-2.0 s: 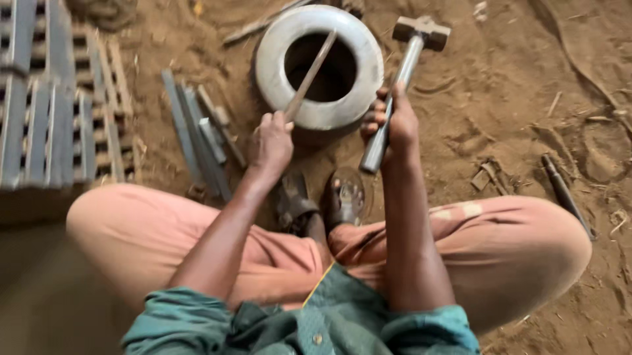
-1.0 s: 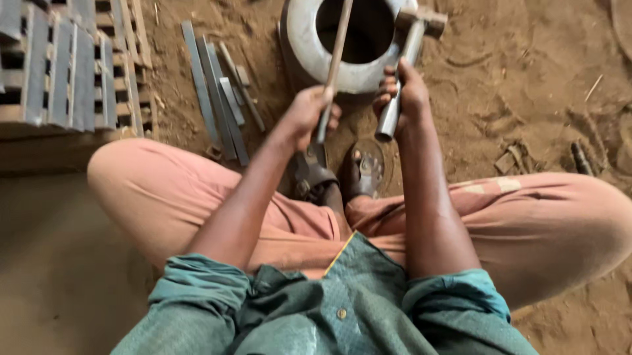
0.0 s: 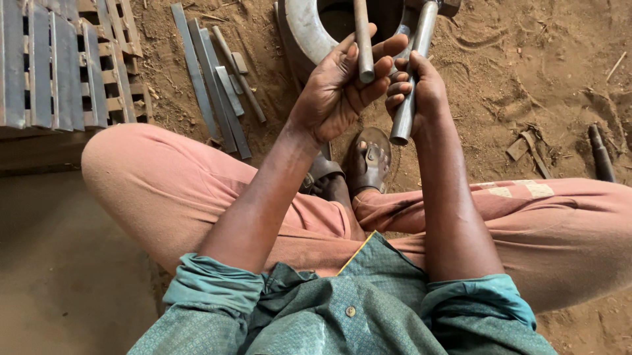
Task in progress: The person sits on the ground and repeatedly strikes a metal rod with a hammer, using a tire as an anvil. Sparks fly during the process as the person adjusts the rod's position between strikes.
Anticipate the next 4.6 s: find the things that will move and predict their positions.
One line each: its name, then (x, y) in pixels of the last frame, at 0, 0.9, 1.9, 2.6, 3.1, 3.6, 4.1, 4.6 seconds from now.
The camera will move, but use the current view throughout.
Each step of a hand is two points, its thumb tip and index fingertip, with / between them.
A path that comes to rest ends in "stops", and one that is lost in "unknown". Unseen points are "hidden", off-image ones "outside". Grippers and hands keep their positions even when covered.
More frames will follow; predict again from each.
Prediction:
pointed metal rod: (361, 28) (358, 33) (337, 55) (353, 43) (347, 35) (350, 34) (349, 43) (342, 31)
steel-handled hammer: (421, 43) (415, 43) (430, 22) (443, 9) (391, 6) outside (401, 6) (418, 21)
left hand: (344, 43)/(372, 26) (334, 49)/(365, 35) (343, 100)/(337, 104) (348, 81)/(347, 98) (344, 87)/(341, 104) (342, 89)/(339, 110) (340, 83)/(342, 105) (322, 64)/(353, 70)
right hand: (418, 51)/(402, 61) (412, 49)/(397, 60) (420, 29)/(415, 33) (421, 29)/(418, 38) (392, 15)/(389, 29) outside (403, 19)/(386, 33) (426, 25)/(401, 34)

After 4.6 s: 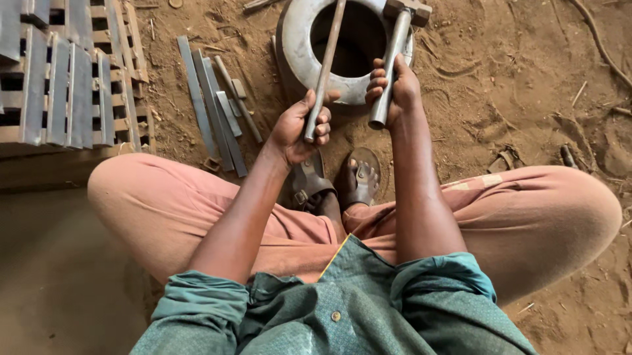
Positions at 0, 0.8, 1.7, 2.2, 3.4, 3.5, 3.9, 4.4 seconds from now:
steel-handled hammer: (395, 51) (401, 43) (396, 47) (395, 47) outside outside outside outside
left hand: (310, 89)/(338, 94) (331, 107)/(334, 116) (341, 119)/(342, 125) (343, 122)/(343, 117) (327, 104)/(330, 120) (328, 103)/(331, 120) (326, 100)/(330, 116) (323, 101)/(326, 117)
right hand: (403, 54)/(380, 62) (409, 48)/(384, 57) (403, 52)/(380, 60) (401, 53)/(378, 62) (376, 9)/(373, 22) outside (354, 7)/(359, 17) outside

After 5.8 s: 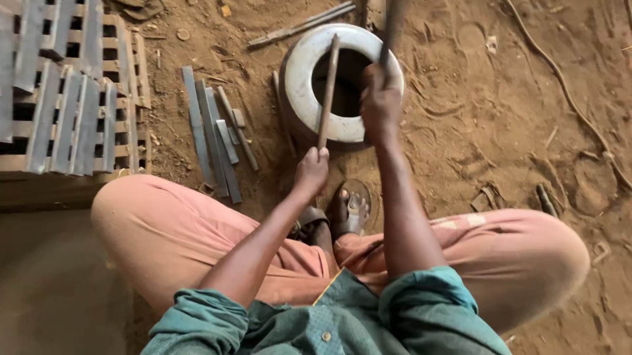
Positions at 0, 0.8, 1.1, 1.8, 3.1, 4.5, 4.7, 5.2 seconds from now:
pointed metal rod: (327, 104) (319, 109) (327, 111) (323, 107) stops
steel-handled hammer: (391, 30) (353, 66) (446, 22) (459, 24) (361, 44) (427, 30) (449, 27) (457, 26)
left hand: (324, 149)/(320, 160) (322, 147)/(322, 164) (318, 147)/(323, 167) (313, 145)/(320, 163) (315, 142)/(320, 160) (308, 142)/(315, 156) (312, 140)/(316, 159) (313, 138)/(316, 158)
right hand: (374, 69)/(374, 75) (361, 86)/(353, 100) (420, 48)/(408, 49) (429, 47)/(423, 37) (360, 72)/(360, 78) (402, 56)/(397, 63) (410, 52)/(404, 46) (428, 54)/(419, 56)

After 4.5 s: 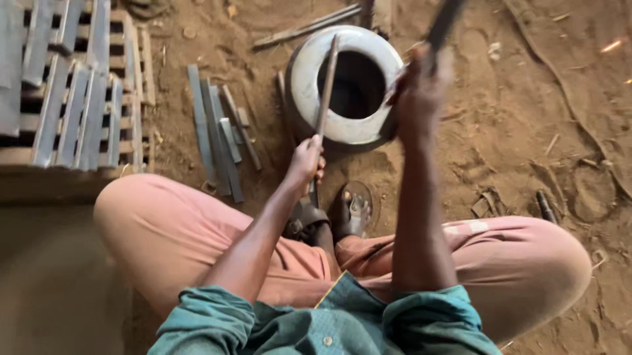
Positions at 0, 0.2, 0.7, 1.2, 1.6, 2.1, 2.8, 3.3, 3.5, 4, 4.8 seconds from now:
pointed metal rod: (324, 105) (324, 100) (326, 101) (327, 108) (324, 96) (325, 96) (321, 85) (325, 103) stops
steel-handled hammer: (444, 20) (468, 17) (477, 16) (384, 52) (429, 21) (449, 21) (371, 65) (395, 82) stops
left hand: (314, 134)/(321, 149) (317, 132)/(321, 152) (319, 131)/(321, 151) (319, 131)/(321, 152) (316, 131)/(321, 150) (317, 129)/(320, 147) (314, 126)/(318, 142) (324, 143)/(321, 150) (322, 142)/(320, 146) (325, 147)/(319, 147) (325, 157)/(316, 150)
right hand: (416, 47)/(410, 54) (425, 42)/(419, 36) (445, 45)/(434, 47) (367, 79)/(365, 90) (393, 51)/(387, 52) (416, 45)/(411, 43) (364, 79)/(353, 90) (375, 103)/(383, 104) (377, 117)/(400, 103) (379, 120)/(402, 104) (381, 121)/(403, 106)

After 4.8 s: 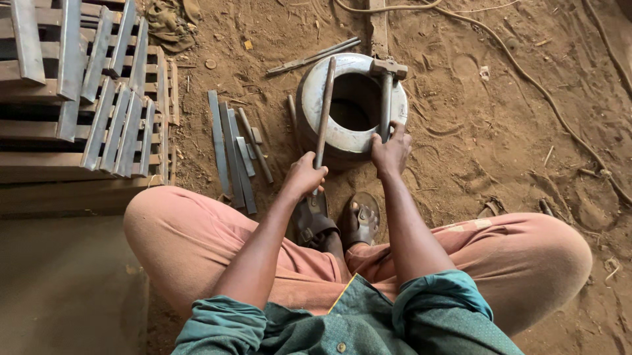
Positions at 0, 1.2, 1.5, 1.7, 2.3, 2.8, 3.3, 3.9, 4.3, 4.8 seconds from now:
pointed metal rod: (324, 120) (326, 117) (323, 118) (325, 122) (325, 117) (320, 108) (321, 113) (326, 118) stops
steel-handled hammer: (386, 99) (381, 95) (429, 36) (459, 24) (457, 29) (381, 41) (359, 68) (389, 86) (434, 36) (423, 34)
left hand: (325, 168)/(318, 163) (329, 162)/(321, 163) (320, 153)/(319, 165) (322, 153)/(318, 162) stops
right hand: (375, 136)/(394, 123) (385, 104)/(372, 106) (402, 72)/(405, 66) (406, 56)/(426, 40) (416, 63)/(420, 58) (370, 84)/(365, 100) (356, 97)/(354, 107) (384, 96)/(375, 106) (384, 73)/(395, 65) (393, 70)/(394, 70)

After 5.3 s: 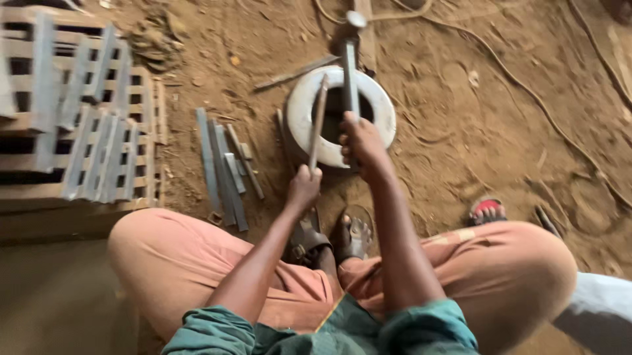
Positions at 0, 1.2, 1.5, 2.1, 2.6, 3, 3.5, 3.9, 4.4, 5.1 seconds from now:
pointed metal rod: (316, 134) (327, 111) (332, 105) (331, 108) (324, 133) (314, 138) (314, 127) (318, 121) stops
steel-handled hammer: (351, 79) (369, 94) (369, 96) (369, 97) (369, 107) (370, 110) (371, 98) (377, 92) (373, 93) (413, 22)
left hand: (319, 157)/(311, 164) (323, 130)/(341, 131) (328, 119)/(346, 122) (325, 123)/(343, 124) (320, 157)/(328, 161) (320, 171)/(316, 176) (324, 169)/(303, 158) (325, 166)/(306, 154) (324, 165)/(309, 160) (319, 159)/(309, 161)
right hand: (348, 104)/(344, 119) (369, 112)/(355, 122) (367, 115)/(350, 125) (365, 115)/(351, 124) (362, 124)/(350, 133) (364, 126)/(351, 133) (364, 118)/(353, 123) (369, 112)/(357, 116) (367, 111)/(358, 114) (386, 77)/(388, 73)

